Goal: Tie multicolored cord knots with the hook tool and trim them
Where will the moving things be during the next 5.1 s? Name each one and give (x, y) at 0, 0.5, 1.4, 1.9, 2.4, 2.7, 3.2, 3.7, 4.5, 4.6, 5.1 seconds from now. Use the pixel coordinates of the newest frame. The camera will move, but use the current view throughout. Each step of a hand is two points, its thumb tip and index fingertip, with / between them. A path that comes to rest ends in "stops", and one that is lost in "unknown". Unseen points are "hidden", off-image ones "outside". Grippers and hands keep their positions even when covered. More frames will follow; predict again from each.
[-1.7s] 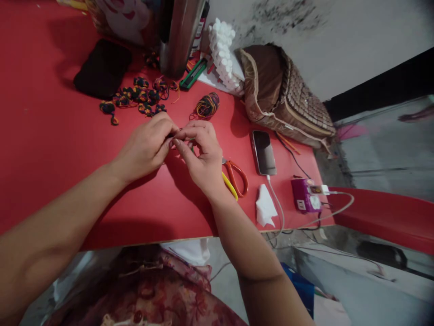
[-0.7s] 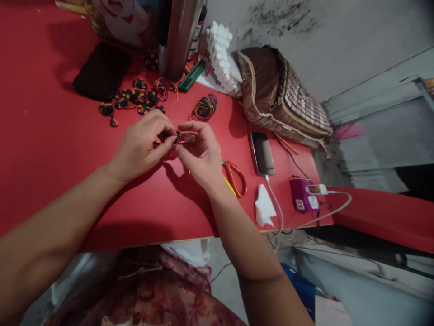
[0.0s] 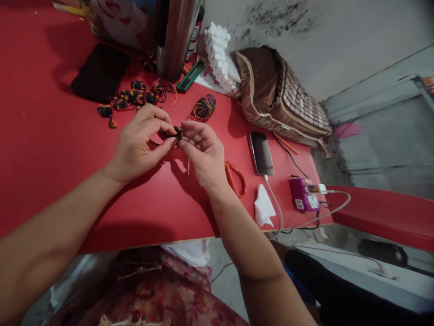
small multicolored knotted cord piece: (176, 134) (175, 135) (175, 137) (175, 141) (173, 141) (174, 139) (181, 135) (178, 139) (171, 140) stops
left hand: (172, 135)/(174, 138) (172, 137)/(173, 138) (171, 138)/(174, 140) (173, 140)/(174, 145) (169, 137)/(170, 143) (171, 139)/(172, 141) (170, 132)/(163, 123) (179, 140)/(174, 128) (174, 137)/(169, 133) (173, 137)/(169, 134) (173, 146)/(175, 139)
right hand: (176, 141)/(182, 125) (174, 142)/(181, 123) (176, 139)/(178, 132) (174, 138)/(177, 133) (170, 148)/(171, 134) (171, 145)/(172, 134) (179, 141)/(183, 126) (171, 143)/(176, 127) (173, 143)/(173, 136) (173, 141)/(174, 137) (171, 136)/(180, 134)

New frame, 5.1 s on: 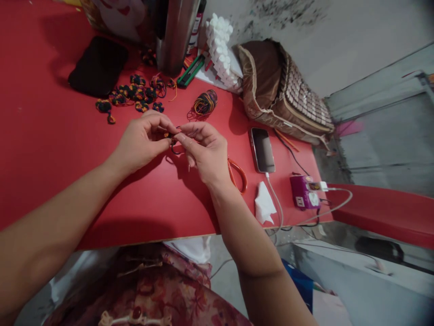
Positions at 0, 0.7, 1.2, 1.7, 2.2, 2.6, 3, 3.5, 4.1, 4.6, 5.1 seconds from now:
small multicolored knotted cord piece: (172, 139) (173, 142) (174, 142) (170, 140) (174, 142) (173, 139) (172, 131) (174, 137) (168, 143) (168, 144) (172, 154)
left hand: (174, 142)/(176, 135) (176, 144)/(174, 141) (177, 143)/(174, 139) (172, 141)/(171, 138) (172, 139)/(175, 138) (174, 143)/(178, 135) (175, 138)/(175, 121) (177, 140)/(176, 133) (170, 141)/(175, 138) (185, 132)/(175, 137) (184, 146)/(172, 140)
right hand: (172, 131)/(180, 130) (176, 130)/(191, 136) (178, 127)/(190, 130) (178, 132)/(184, 129) (178, 136)/(180, 145) (179, 132)/(177, 138) (182, 131)/(180, 139) (187, 126)/(185, 134) (175, 132)/(174, 139) (171, 138)/(168, 140) (174, 133)/(177, 134)

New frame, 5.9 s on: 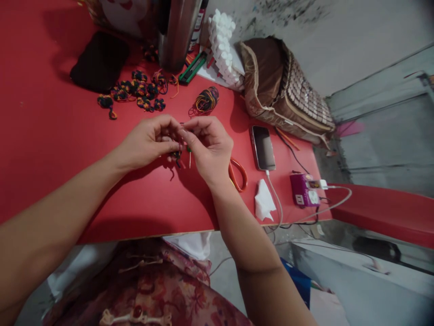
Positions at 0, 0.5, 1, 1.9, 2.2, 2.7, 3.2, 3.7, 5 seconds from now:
small multicolored knotted cord piece: (176, 154) (174, 140) (177, 145) (185, 141) (173, 139) (176, 152) (175, 145) (174, 145) (185, 142)
left hand: (185, 148)/(179, 137) (185, 131)/(177, 129) (185, 138)/(174, 138) (187, 146)/(178, 141) (180, 139)/(178, 133) (186, 148)/(177, 140) (183, 134)/(179, 139) (182, 139)/(177, 140) (187, 138)/(179, 131)
right hand: (180, 129)/(182, 129) (176, 130)/(183, 133) (175, 133)/(179, 133) (179, 129)/(183, 127) (184, 125)/(188, 122) (178, 128)/(183, 128) (177, 127)/(184, 128) (174, 132)/(184, 132) (182, 124)/(184, 128)

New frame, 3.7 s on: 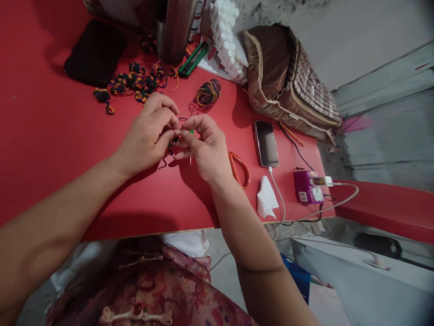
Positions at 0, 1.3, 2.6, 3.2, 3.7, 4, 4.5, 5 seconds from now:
small multicolored knotted cord piece: (174, 141) (185, 138) (176, 127) (177, 132) (176, 128) (176, 132) (176, 135) (179, 131)
left hand: (182, 134)/(177, 136) (187, 133)/(178, 126) (182, 122)/(173, 118) (183, 128)/(178, 126) (186, 126)/(174, 125) (186, 130)/(177, 129) (185, 132)/(176, 131) (184, 131)/(176, 127)
right hand: (173, 128)/(184, 128) (182, 119)/(184, 123) (177, 120)/(179, 115) (176, 126)/(179, 133) (175, 124)/(177, 133) (170, 124)/(178, 129) (173, 125)/(178, 133) (183, 113)/(184, 126)

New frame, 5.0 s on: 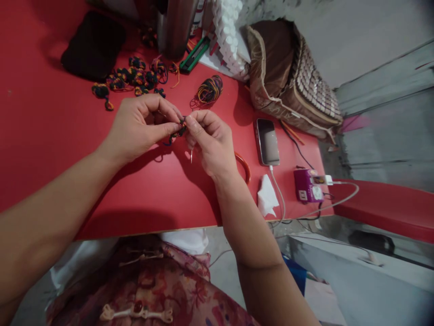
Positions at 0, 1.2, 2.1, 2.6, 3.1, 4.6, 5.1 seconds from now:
small multicolored knotted cord piece: (180, 128) (174, 129) (174, 129) (174, 128) (174, 130) stops
left hand: (186, 128)/(178, 124) (179, 125)/(175, 116) (186, 125)/(177, 116) (181, 127)/(175, 116) (176, 124)/(176, 117) (177, 128)/(174, 120) (176, 131)/(174, 122)
right hand: (185, 110)/(185, 123) (174, 125)/(175, 129) (176, 125)/(179, 130) (177, 124)/(178, 128) (176, 123)/(180, 127) (171, 124)/(177, 127) (175, 121)/(179, 126)

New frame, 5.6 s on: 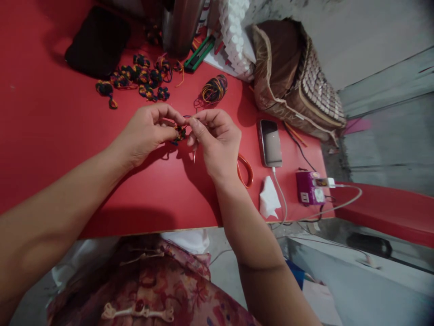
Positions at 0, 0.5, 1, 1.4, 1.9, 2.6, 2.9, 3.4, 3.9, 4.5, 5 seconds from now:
small multicolored knotted cord piece: (180, 133) (181, 136) (183, 134) (185, 136) (182, 139) (170, 129) (173, 119) (182, 112) (192, 112) stops
scissors with yellow and orange handles: (241, 160) (241, 160) (241, 160) (241, 160) (241, 160) (241, 160) (226, 153) (259, 170) (213, 162) (209, 161) (209, 161)
left hand: (181, 135)/(182, 123) (181, 138)/(188, 132) (186, 134)/(185, 130) (192, 133)/(185, 131) (183, 135)/(184, 137) (179, 120)/(176, 119) (176, 109)/(176, 115) (170, 104)/(177, 107) (181, 108)/(185, 115) stops
right hand: (187, 114)/(190, 121) (190, 115)/(190, 120) (189, 112)/(192, 119) (191, 105)/(194, 118) (189, 110)/(193, 123) (232, 156)/(231, 143) (236, 181)/(232, 155) (228, 182)/(227, 162) (202, 172)/(189, 174) stops

